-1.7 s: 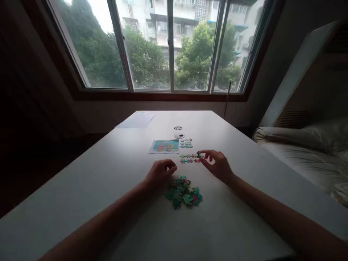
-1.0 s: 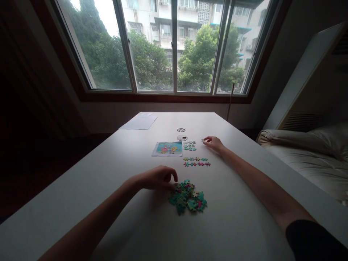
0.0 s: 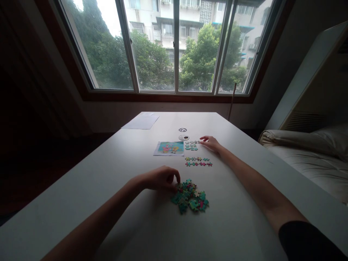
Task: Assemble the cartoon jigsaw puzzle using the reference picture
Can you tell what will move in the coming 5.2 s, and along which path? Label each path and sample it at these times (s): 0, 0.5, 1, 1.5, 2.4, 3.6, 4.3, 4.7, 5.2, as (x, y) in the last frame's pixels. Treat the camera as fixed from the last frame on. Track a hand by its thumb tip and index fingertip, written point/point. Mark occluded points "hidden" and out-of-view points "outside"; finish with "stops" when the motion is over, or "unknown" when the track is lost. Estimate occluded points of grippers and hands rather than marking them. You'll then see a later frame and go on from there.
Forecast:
small green jigsaw piece: hidden hidden (191, 177) (187, 172) (190, 171) (202, 164) (208, 142) (202, 142) (202, 142)
left hand: (176, 192)/(179, 186) (176, 186)/(178, 185) (188, 177)/(187, 176) (187, 176)/(189, 174) (189, 170)/(190, 173) (177, 178)/(178, 177) (173, 189)/(176, 186) stops
right hand: (201, 143)/(200, 140) (202, 164)/(198, 162) (196, 180)/(192, 176) (197, 180)/(195, 178) (196, 179)/(195, 174) (200, 168)/(200, 161) (208, 143)/(208, 142) (202, 143)/(203, 141) (203, 143)/(202, 141)

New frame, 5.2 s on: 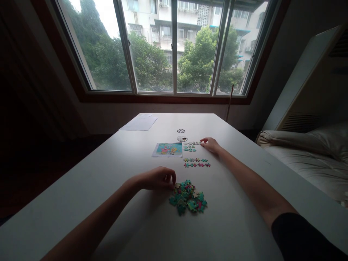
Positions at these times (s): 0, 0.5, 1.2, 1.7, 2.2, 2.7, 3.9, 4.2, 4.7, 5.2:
teal jigsaw edge piece: hidden hidden (190, 178) (191, 177) (199, 165) (201, 163) (201, 150) (198, 151) (199, 150) (202, 152)
left hand: (173, 188)/(174, 187) (176, 190)/(176, 188) (186, 176)/(185, 179) (188, 178)/(183, 183) (180, 172)/(182, 173) (178, 174)/(181, 175) (176, 174)/(179, 177) (176, 174)/(179, 176) (181, 179)/(183, 180) (181, 189)/(189, 187)
right hand: (202, 144)/(201, 142) (202, 159)/(199, 158) (193, 180)/(194, 179) (194, 179)/(195, 179) (204, 167)/(204, 167) (206, 166)/(205, 166) (204, 150)/(203, 150) (201, 151)/(200, 151) (200, 152)/(199, 153) (202, 176)/(200, 177)

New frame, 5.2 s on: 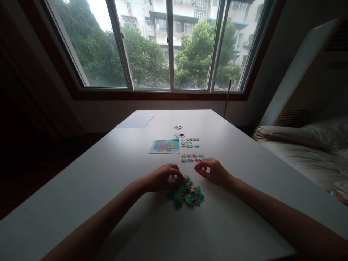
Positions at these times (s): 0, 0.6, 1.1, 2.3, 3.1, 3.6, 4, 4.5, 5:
turquoise jigsaw piece: hidden (181, 179) (188, 175) (197, 158) (185, 167) stops
teal-green jigsaw piece: hidden hidden hidden hidden hidden hidden (187, 182) (188, 181) (190, 166)
left hand: (177, 184)/(185, 181) (179, 182)/(180, 181) (187, 175)/(185, 174) (176, 169)/(178, 170) (179, 173)/(184, 170) (183, 179)/(186, 180) (184, 179)/(186, 182) (184, 180)/(185, 182) (186, 175)/(186, 166)
right hand: (198, 171)/(196, 171) (194, 178)/(192, 178) (192, 176)/(191, 174) (202, 159)/(201, 160) (191, 169)/(187, 169) (192, 184)/(188, 179) (191, 184)/(190, 180) (193, 181)/(193, 181) (196, 168)/(195, 168)

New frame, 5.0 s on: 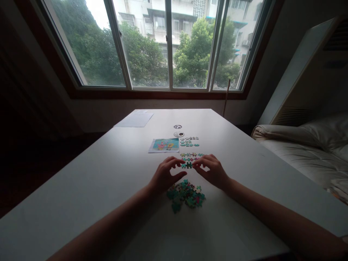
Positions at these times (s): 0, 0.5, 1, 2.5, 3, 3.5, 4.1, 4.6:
green and pink jigsaw piece: hidden hidden hidden (192, 187) (190, 177) (188, 167) (189, 168) (204, 151)
left hand: (186, 173)/(186, 164) (185, 171)/(186, 164) (178, 165)/(180, 162) (176, 166)/(179, 167) (184, 173)/(185, 176) (186, 169)/(184, 174) (187, 171)/(186, 175) (182, 169)/(181, 174)
right hand: (195, 166)/(194, 166) (192, 168)/(192, 167) (196, 164)/(195, 164) (194, 192)/(190, 187) (193, 178)/(193, 177) (193, 170)/(193, 169) (195, 171)/(193, 170) (210, 153)/(209, 154)

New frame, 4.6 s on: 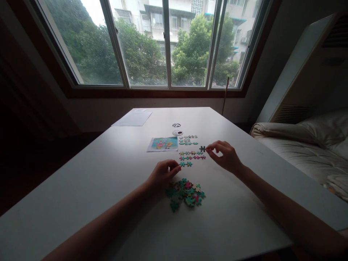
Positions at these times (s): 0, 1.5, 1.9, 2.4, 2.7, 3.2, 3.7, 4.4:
green and pink jigsaw piece: (202, 149) (210, 157) stops
green and tan jigsaw piece: (198, 186) (198, 186) (198, 186) (197, 187) (193, 178) (189, 178) (187, 162) (189, 160)
left hand: (180, 167)/(179, 172) (181, 168)/(180, 172) (180, 168)/(179, 172) (180, 168)/(179, 172) (182, 169)/(181, 173) (185, 178)/(185, 181) (186, 166)/(184, 170) (186, 168)/(184, 172)
right hand: (209, 151)/(208, 151) (214, 156)/(212, 157) (209, 159)/(207, 160) (200, 194)/(198, 187) (196, 178)/(197, 180) (192, 176)/(193, 177) (189, 172)/(191, 161) (192, 167)/(192, 160)

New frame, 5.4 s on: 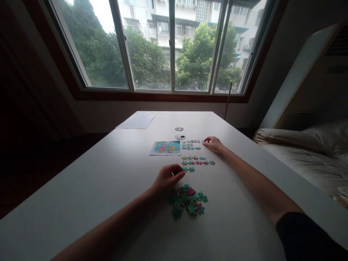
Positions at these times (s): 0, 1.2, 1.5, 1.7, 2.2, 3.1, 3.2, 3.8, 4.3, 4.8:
green jigsaw piece: (204, 199) (204, 199) (204, 199) (202, 197) (193, 182) (193, 174) (193, 175) (204, 158) (201, 169) (199, 170)
left hand: (186, 173)/(184, 176) (185, 172)/(184, 176) (186, 173)/(184, 177) (186, 173)/(184, 177) (191, 181)/(190, 183) (191, 176)/(188, 181) (190, 177)/(189, 181) (182, 169)/(182, 173) stops
right hand: (204, 143)/(205, 142) (199, 162)/(199, 162) (206, 205)/(203, 194) (205, 204)/(202, 196) (196, 183)/(194, 175) (199, 177)/(198, 176) (198, 177)/(198, 177) (210, 161)/(209, 161) (206, 168)/(205, 169) (204, 171)/(202, 171)

